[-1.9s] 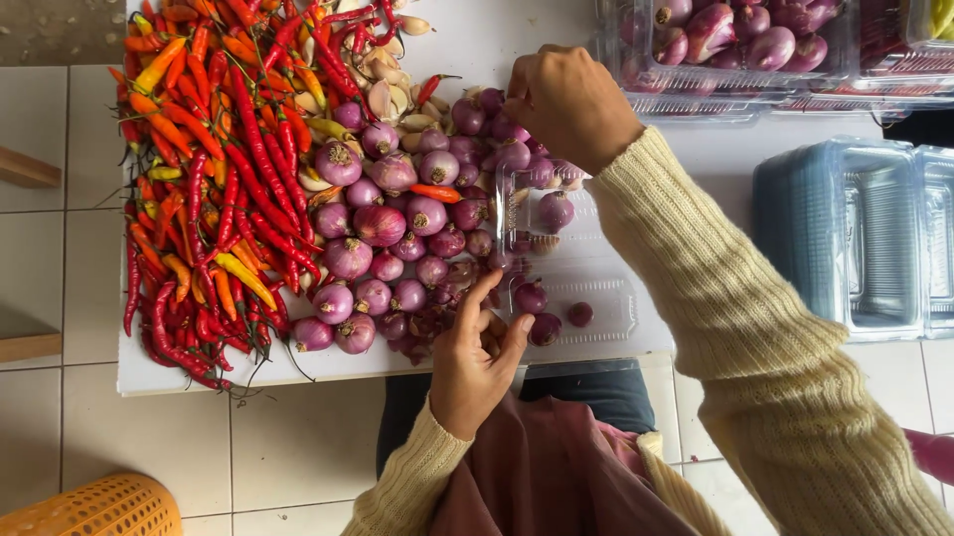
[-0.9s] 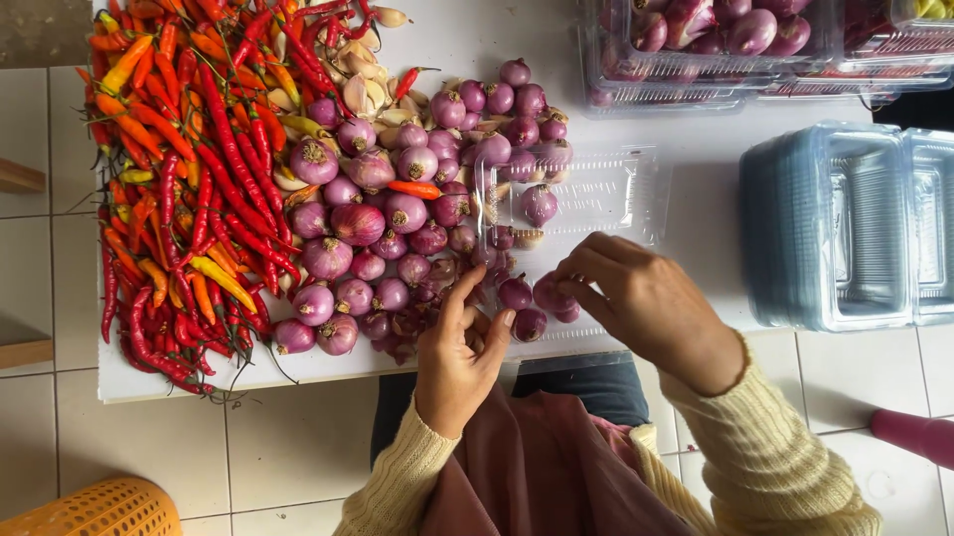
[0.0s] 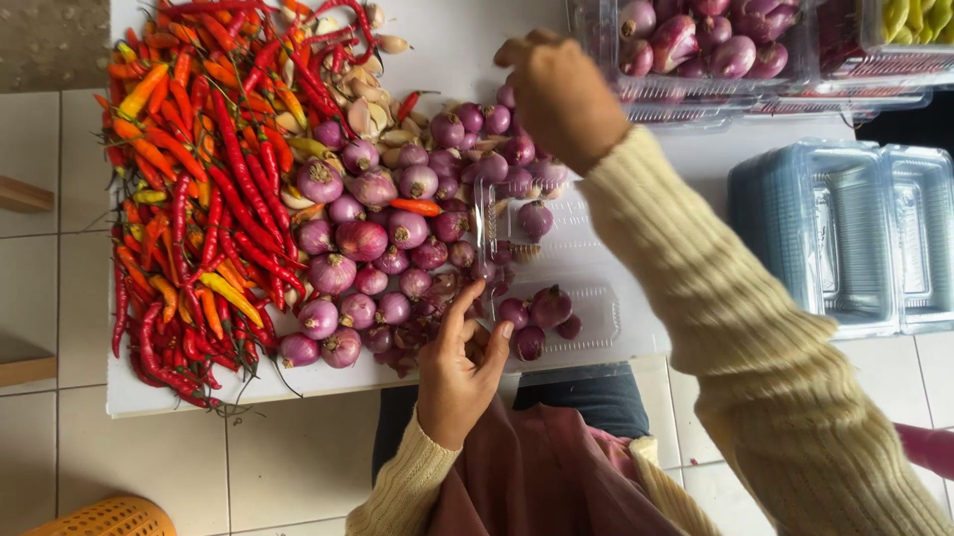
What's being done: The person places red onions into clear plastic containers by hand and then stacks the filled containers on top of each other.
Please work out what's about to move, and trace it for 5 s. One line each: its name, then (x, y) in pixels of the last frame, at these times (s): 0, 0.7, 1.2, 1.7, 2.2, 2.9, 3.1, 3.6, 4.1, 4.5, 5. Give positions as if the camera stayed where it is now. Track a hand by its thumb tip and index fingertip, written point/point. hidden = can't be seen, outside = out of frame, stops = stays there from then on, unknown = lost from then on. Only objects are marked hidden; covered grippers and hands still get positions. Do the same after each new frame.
small red onion: (510, 98) (515, 106) (590, 278) (598, 290) (595, 299) (585, 304) stops
small red onion: (527, 117) (527, 117) (527, 117) (527, 117) (527, 117) (527, 117) (527, 117) (533, 129) (544, 151) (662, 297) (619, 328)
right hand: (536, 74)/(503, 69) (507, 102)/(496, 86) (591, 293)/(585, 263) (615, 302)/(606, 274) (588, 316)/(596, 290) (594, 249)/(607, 232) (527, 123)/(535, 108) (539, 101)/(523, 108) (537, 169)/(540, 134) (672, 316)/(668, 287) (617, 348)/(622, 323)

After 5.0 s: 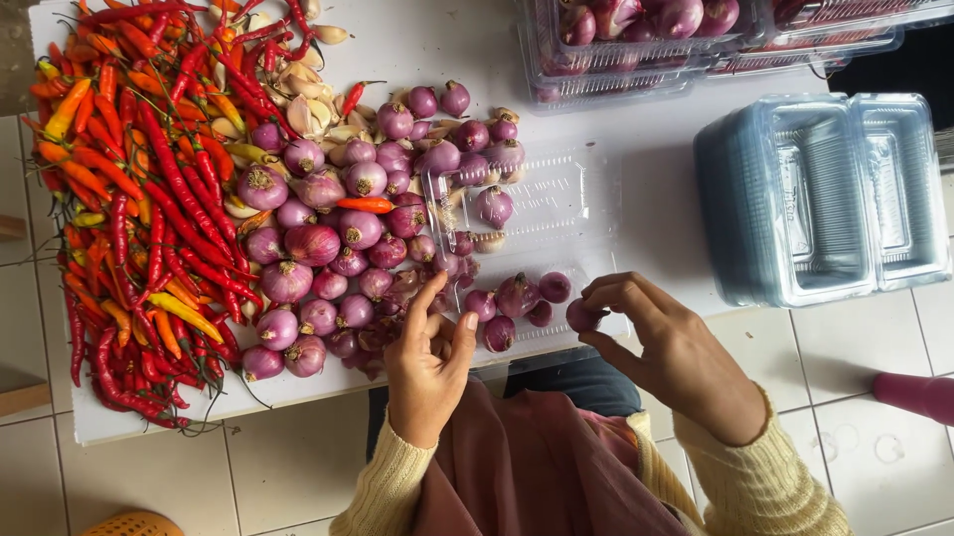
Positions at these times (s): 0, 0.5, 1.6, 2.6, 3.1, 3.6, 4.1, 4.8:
small red onion: (583, 314) (566, 323) (548, 331) stops
small red onion: (455, 98) (455, 98) (455, 98) (510, 172) (549, 224) (578, 276) (575, 279) (575, 283)
right hand: (581, 335)/(582, 309) (567, 336)/(571, 325) (567, 336)/(552, 339) (471, 83)/(463, 92) (553, 240)/(537, 202) (583, 290)/(574, 271) (575, 294)/(571, 282) (436, 97)/(406, 75)

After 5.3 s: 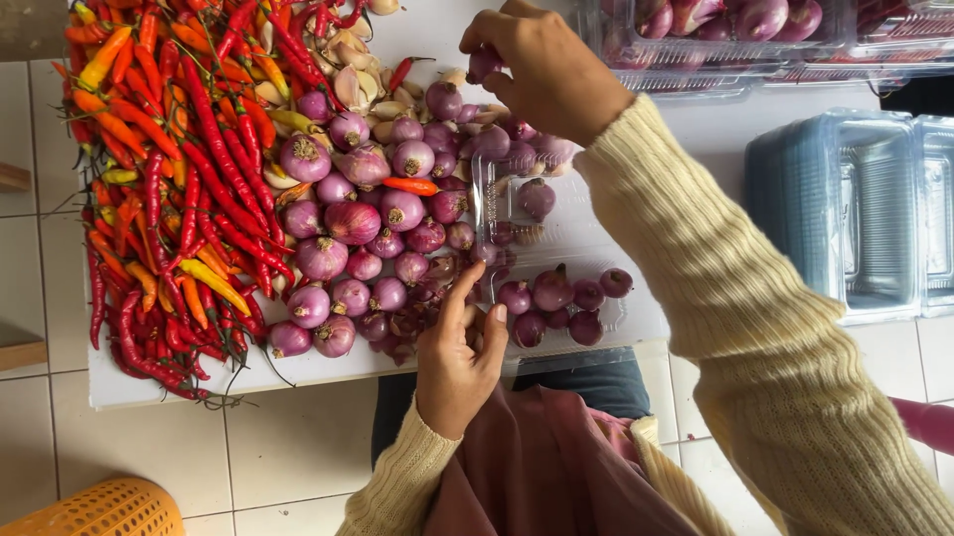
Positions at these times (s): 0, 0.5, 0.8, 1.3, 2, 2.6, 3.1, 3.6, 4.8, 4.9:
small red onion: (484, 63) (619, 276) (633, 319) (623, 314) stops
small red onion: (523, 121) (523, 121) (523, 121) (523, 121) (516, 113) (510, 107) (648, 249) (658, 313) (646, 309) (649, 311)
right hand: (489, 71)/(470, 58) (617, 297)/(622, 262) (628, 338)/(637, 313) (612, 327)/(628, 306) (535, 100)/(510, 91) (516, 109)/(502, 92) (654, 265)/(648, 235) (662, 329)/(660, 311) (660, 298)/(645, 289) (652, 321)/(641, 295)

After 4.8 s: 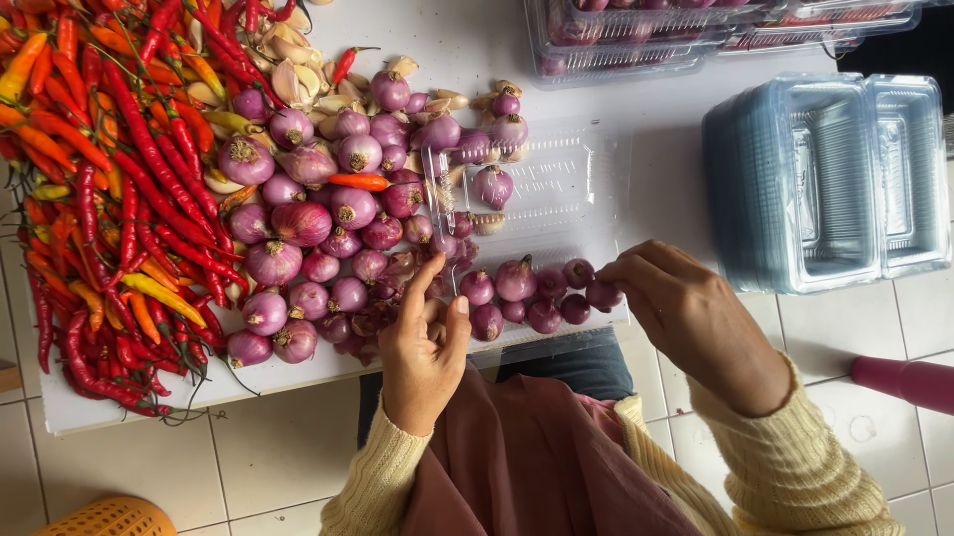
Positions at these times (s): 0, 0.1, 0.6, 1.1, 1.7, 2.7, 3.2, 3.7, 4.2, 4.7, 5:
clear plastic clamshell container: (522, 250) (522, 250) (522, 250) (521, 249) (520, 249) (519, 249) (520, 250) (522, 249) (525, 247) (550, 284) (538, 300)
left hand: (459, 302)/(444, 258) (459, 302)/(444, 258) (459, 302)/(446, 258) (459, 301)/(445, 259) (459, 302)/(445, 259) (459, 303)/(443, 260) (455, 302)/(442, 258) (455, 303)/(443, 259) (456, 303)/(440, 258) (415, 315)/(438, 263) (453, 311)/(437, 259)
right hand: (617, 282)/(602, 274) (611, 305)/(599, 280) (599, 317)/(600, 296) (610, 308)/(605, 265) (593, 297)/(587, 264) (586, 318)/(577, 288) (615, 302)/(602, 298) (605, 295)/(605, 285) (640, 228)/(656, 174) (727, 246)/(654, 214) (621, 291)/(626, 259)

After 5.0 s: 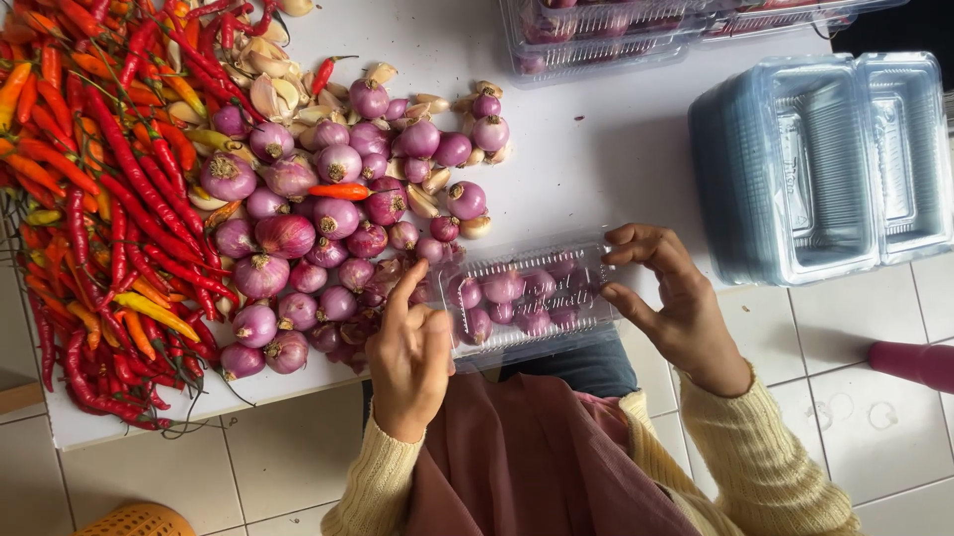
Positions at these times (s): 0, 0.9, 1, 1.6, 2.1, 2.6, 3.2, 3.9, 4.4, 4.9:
clear plastic clamshell container: (525, 301) (540, 298) (539, 296) (525, 286) (504, 258) (500, 262) (502, 262) (506, 264) (497, 256) (496, 257)
small red onion: (540, 284) (559, 284) (557, 283) (527, 289) stops
small red onion: (560, 264) (586, 260) (585, 259) (546, 269) stops
small red onion: (563, 311) (587, 315) (585, 312) (556, 316) stops
small red onion: (584, 284) (612, 285) (609, 283) (569, 287) stops
pale purple onion: (489, 132) (489, 132) (489, 132) (489, 132) (489, 132) (484, 133) (495, 201) (505, 350) (502, 340) (534, 266)
left hand: (437, 317)/(422, 264) (449, 329)/(425, 270) (451, 328)/(426, 269) (411, 321)/(419, 269) (440, 324)/(418, 269) (436, 337)/(426, 280) (447, 322)/(435, 282) (447, 318)/(437, 280) (445, 319)/(435, 277) (442, 318)/(422, 278)
right hand: (608, 288)/(612, 256) (646, 298)/(652, 246) (642, 296)/(647, 249) (620, 222)/(622, 190) (500, 101)/(488, 97) (477, 139)/(490, 117) (500, 220)/(487, 179) (514, 373)/(498, 348) (504, 357)/(500, 337) (535, 281)/(539, 251)

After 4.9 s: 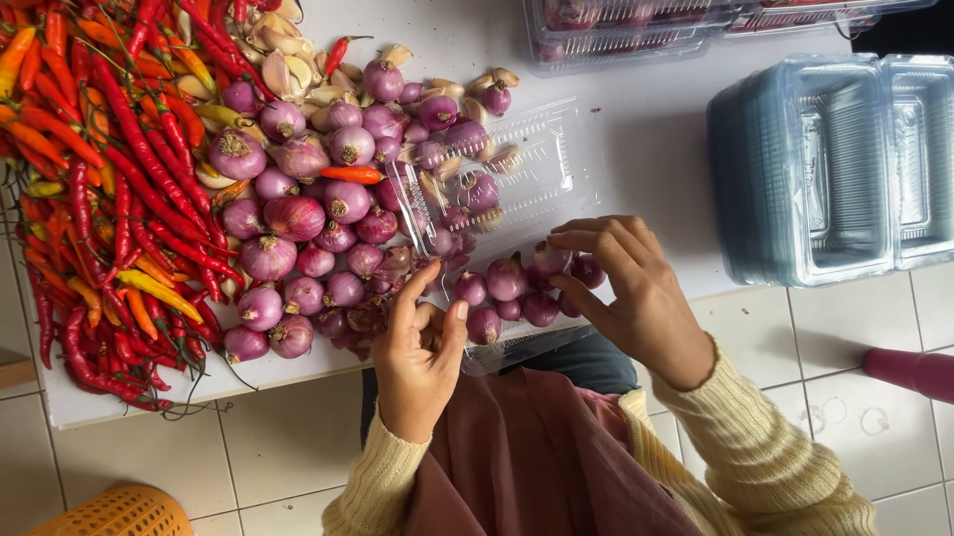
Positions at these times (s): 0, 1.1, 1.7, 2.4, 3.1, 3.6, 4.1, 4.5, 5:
clear plastic clamshell container: (511, 247) (507, 242) (507, 242) (536, 288) (569, 273) (643, 99) outside outside outside
large red onion: (505, 278) (505, 278) (505, 278) (505, 278) (553, 255) (600, 121) outside outside outside
small red onion: (545, 280) (545, 280) (545, 280) (545, 280) (590, 250) hidden hidden hidden hidden
small red onion: (540, 308) (540, 308) (540, 308) (540, 308) (580, 291) (624, 174) (681, 24) outside outside
small red onion: (567, 259) (567, 259) (567, 259) (567, 259) (626, 226) hidden hidden hidden hidden
small red onion: (574, 308) (574, 308) (574, 308) (574, 308) (622, 286) (672, 169) (736, 19) outside outside
small red onion: (587, 271) (587, 271) (587, 271) (587, 271) (659, 253) hidden hidden hidden hidden
pale purple onion: (550, 258) (504, 282) (339, 240) (345, 241) (345, 241) hidden hidden hidden hidden
left hand: (454, 308)/(435, 266) (503, 317)/(468, 266) (363, 243)/(317, 224) (408, 339)/(432, 295) (469, 316)/(464, 308) unknown
right hand: (550, 272)/(556, 242) (514, 300)/(521, 272) (593, 210)/(624, 155) (623, 263)/(620, 248) (685, 261)/(674, 237) unknown

